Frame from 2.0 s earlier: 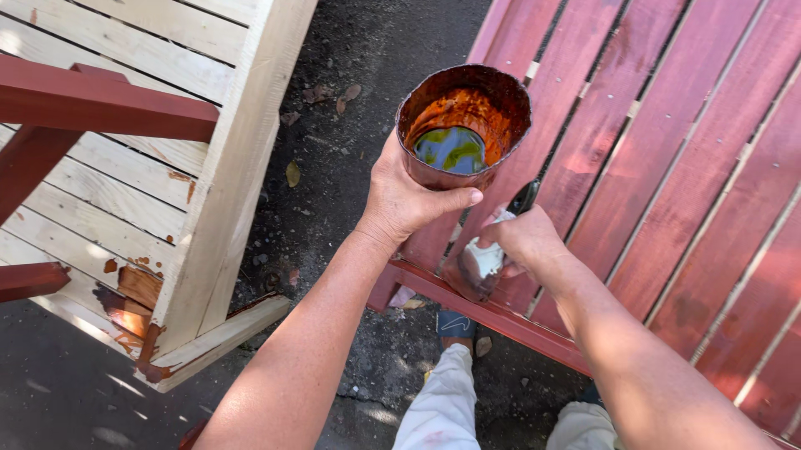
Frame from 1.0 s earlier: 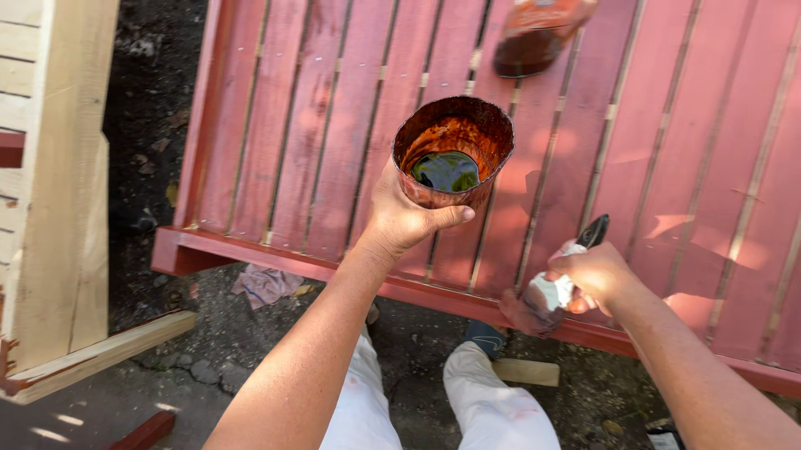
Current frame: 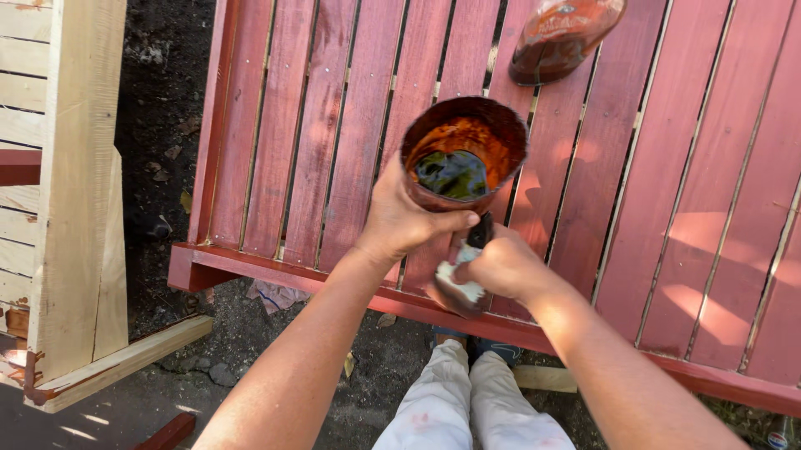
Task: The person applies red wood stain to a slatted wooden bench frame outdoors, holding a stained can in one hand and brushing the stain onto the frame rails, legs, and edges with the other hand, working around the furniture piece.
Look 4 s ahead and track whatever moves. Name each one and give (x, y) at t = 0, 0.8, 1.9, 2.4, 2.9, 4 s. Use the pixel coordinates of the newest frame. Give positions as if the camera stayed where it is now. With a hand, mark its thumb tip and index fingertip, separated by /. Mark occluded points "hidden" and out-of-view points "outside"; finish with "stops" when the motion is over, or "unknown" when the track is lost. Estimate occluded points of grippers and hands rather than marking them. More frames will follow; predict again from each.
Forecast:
stain-coated can: (462, 154) (641, 180) outside (751, 143) outside outside
paintbrush with black and white handle: (464, 270) (645, 311) (749, 347) (632, 319) (715, 331) outside
left hand: (478, 219)/(440, 142) (665, 251)/(615, 168) outside/(754, 154) (763, 223)/(704, 125) outside/(769, 157) outside
right hand: (459, 280)/(459, 257) (644, 316)/(640, 301) (739, 342)/(737, 337) (625, 331)/(617, 317) (720, 347)/(710, 330) outside

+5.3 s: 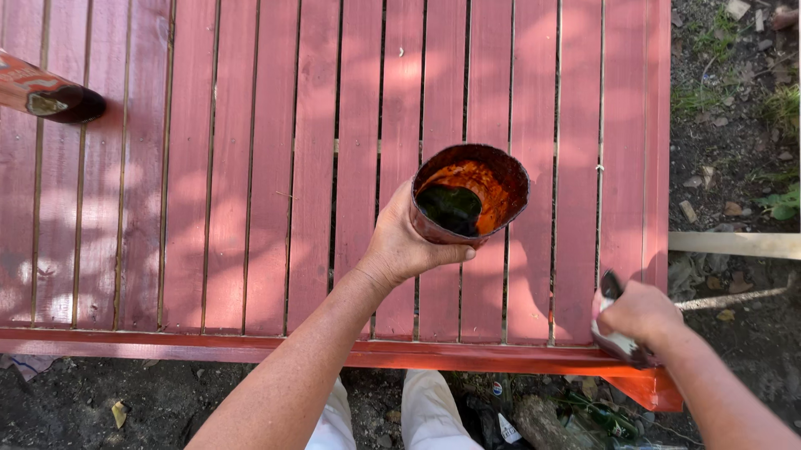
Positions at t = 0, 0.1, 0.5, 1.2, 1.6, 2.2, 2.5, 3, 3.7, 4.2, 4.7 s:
stain-coated can: (468, 195) (469, 196) (464, 193) (430, 186) (441, 183) (418, 185) (366, 165) (341, 163) (412, 171) (445, 174) (456, 179)
paintbrush with black and white handle: (616, 325) (613, 313) (598, 324) (430, 307) (583, 319) (506, 311) (396, 308) (341, 314) (509, 314) (661, 318) (685, 313)
left hand: (473, 256)/(444, 178) (474, 257)/(446, 180) (467, 254)/(438, 179) (439, 248)/(404, 169) (447, 246)/(412, 171) (425, 245)/(393, 169) (382, 228)/(344, 151) (360, 225)/(318, 151) (423, 232)/(386, 154) (451, 237)/(416, 160) (461, 242)/(428, 157)
right hand: (607, 321)/(615, 303) (607, 318)/(616, 302) (588, 326)/(597, 315) (425, 297)/(431, 291) (574, 310)/(589, 307) (514, 326)/(519, 318) (399, 320)/(401, 314) (347, 334)/(344, 318) (515, 331)/(509, 313) (659, 327)/(652, 308) (658, 303)/(679, 308)

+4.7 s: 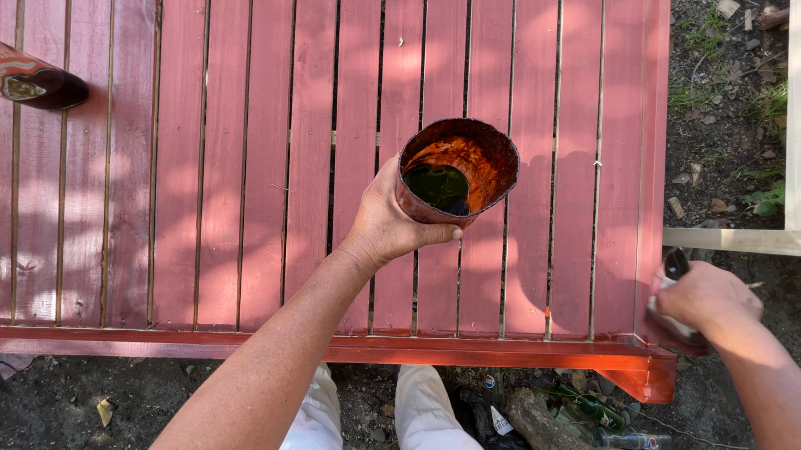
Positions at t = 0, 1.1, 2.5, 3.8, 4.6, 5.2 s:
stain-coated can: (457, 172) (500, 191) (367, 251) outside outside outside
paintbrush with black and white handle: (673, 306) (658, 404) (674, 381) (118, 310) outside outside
left hand: (461, 236)/(428, 151) (484, 260)/(481, 162) (349, 322)/(341, 207) outside outside outside
right hand: (648, 297)/(667, 301) (650, 411)/(662, 419) (645, 356)/(659, 363) (105, 311)/(114, 302) outside outside

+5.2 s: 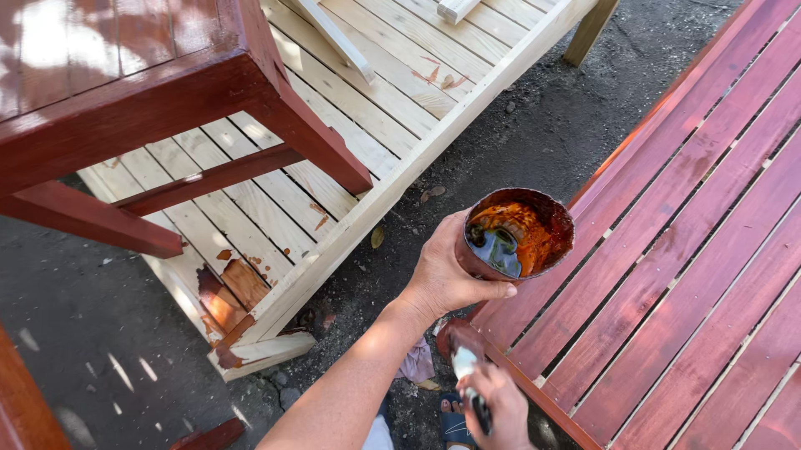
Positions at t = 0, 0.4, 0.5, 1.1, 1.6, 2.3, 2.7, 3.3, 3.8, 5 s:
stain-coated can: (514, 235) (506, 219) (498, 210) (510, 167) (573, 114) (582, 103) (580, 118) (576, 99) (578, 113) (572, 151)
paintbrush with black and white handle: (467, 370) (499, 328) (492, 338) (545, 289) (654, 168) (531, 254) (459, 293) (552, 227) (477, 325) (481, 305)
left hand: (515, 292)/(489, 207) (494, 271)/(486, 189) (482, 262)/(482, 180) (488, 218)/(495, 139) (548, 156)/(559, 89) (554, 140)/(571, 81) (545, 154)/(568, 97) (547, 137)/(559, 81) (549, 152)/(562, 96) (540, 190)/(556, 131)
right hand: (471, 387)/(468, 379) (503, 350)/(501, 336) (500, 356)/(501, 342) (546, 295)/(546, 280) (630, 171)/(636, 156) (502, 258)/(509, 261) (461, 296)/(463, 299) (531, 228)/(528, 227) (472, 317)/(472, 320) (475, 297)/(477, 300)

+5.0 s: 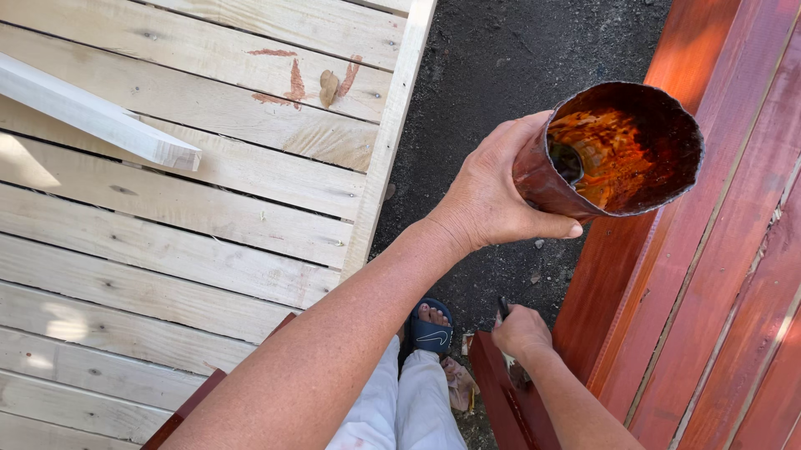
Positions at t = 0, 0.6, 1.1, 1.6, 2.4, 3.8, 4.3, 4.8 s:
stain-coated can: (609, 151) (617, 183) (633, 160) (592, 185) (660, 182) outside outside outside
paintbrush with black and white handle: (508, 331) (494, 355) (518, 371) (490, 332) (497, 355) (553, 272) (559, 246) (565, 222)
left hand: (574, 238)/(561, 111) (580, 264)/(571, 139) (595, 248)/(577, 118) (560, 259)/(545, 149) (616, 265)/(599, 137) (614, 122)/outside outside outside
right hand: (498, 327)/(499, 322) (489, 359)/(494, 351) (507, 362)/(515, 352) (482, 331)/(485, 323) (487, 355)/(492, 351) (524, 283)/(518, 275) (557, 78)/(552, 57) (524, 215)/(520, 218)

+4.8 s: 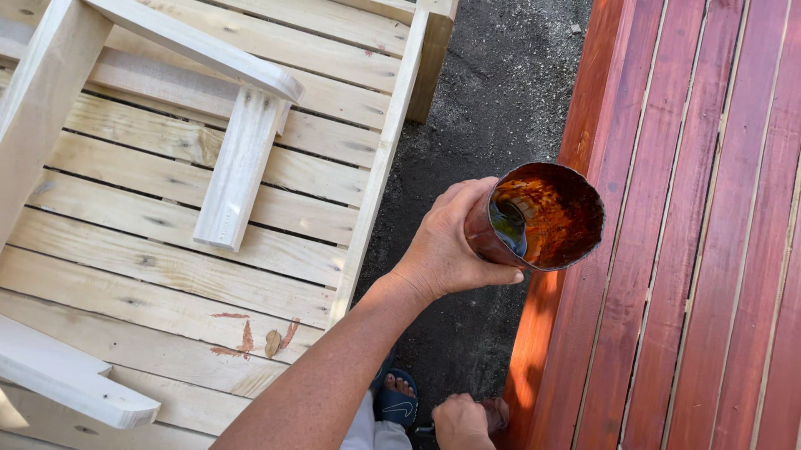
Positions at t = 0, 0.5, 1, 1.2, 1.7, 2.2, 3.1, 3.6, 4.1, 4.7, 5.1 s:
stain-coated can: (536, 217) (546, 119) (577, 68) (583, 60) (563, 27) (576, 43) outside outside outside outside outside
paintbrush with black and white handle: (482, 416) (498, 357) (514, 300) (504, 261) (535, 174) (525, 324) (637, 112) (562, 255) (714, 101) outside outside
left hand: (518, 284)/(501, 180) (521, 179)/(513, 85) (548, 133)/(546, 33) (551, 128)/(549, 25) (535, 96)/outside (548, 113)/(544, 9) (613, 30)/outside outside outside outside outside
right hand: (447, 409)/(446, 408) (487, 181)/(489, 154) (493, 303)/(487, 304) (501, 263)/(505, 267) (527, 152)/(524, 143) (505, 331)/(500, 328) (610, 119)/(612, 107) (555, 262)/(555, 257) (707, 115)/(718, 104) outside outside

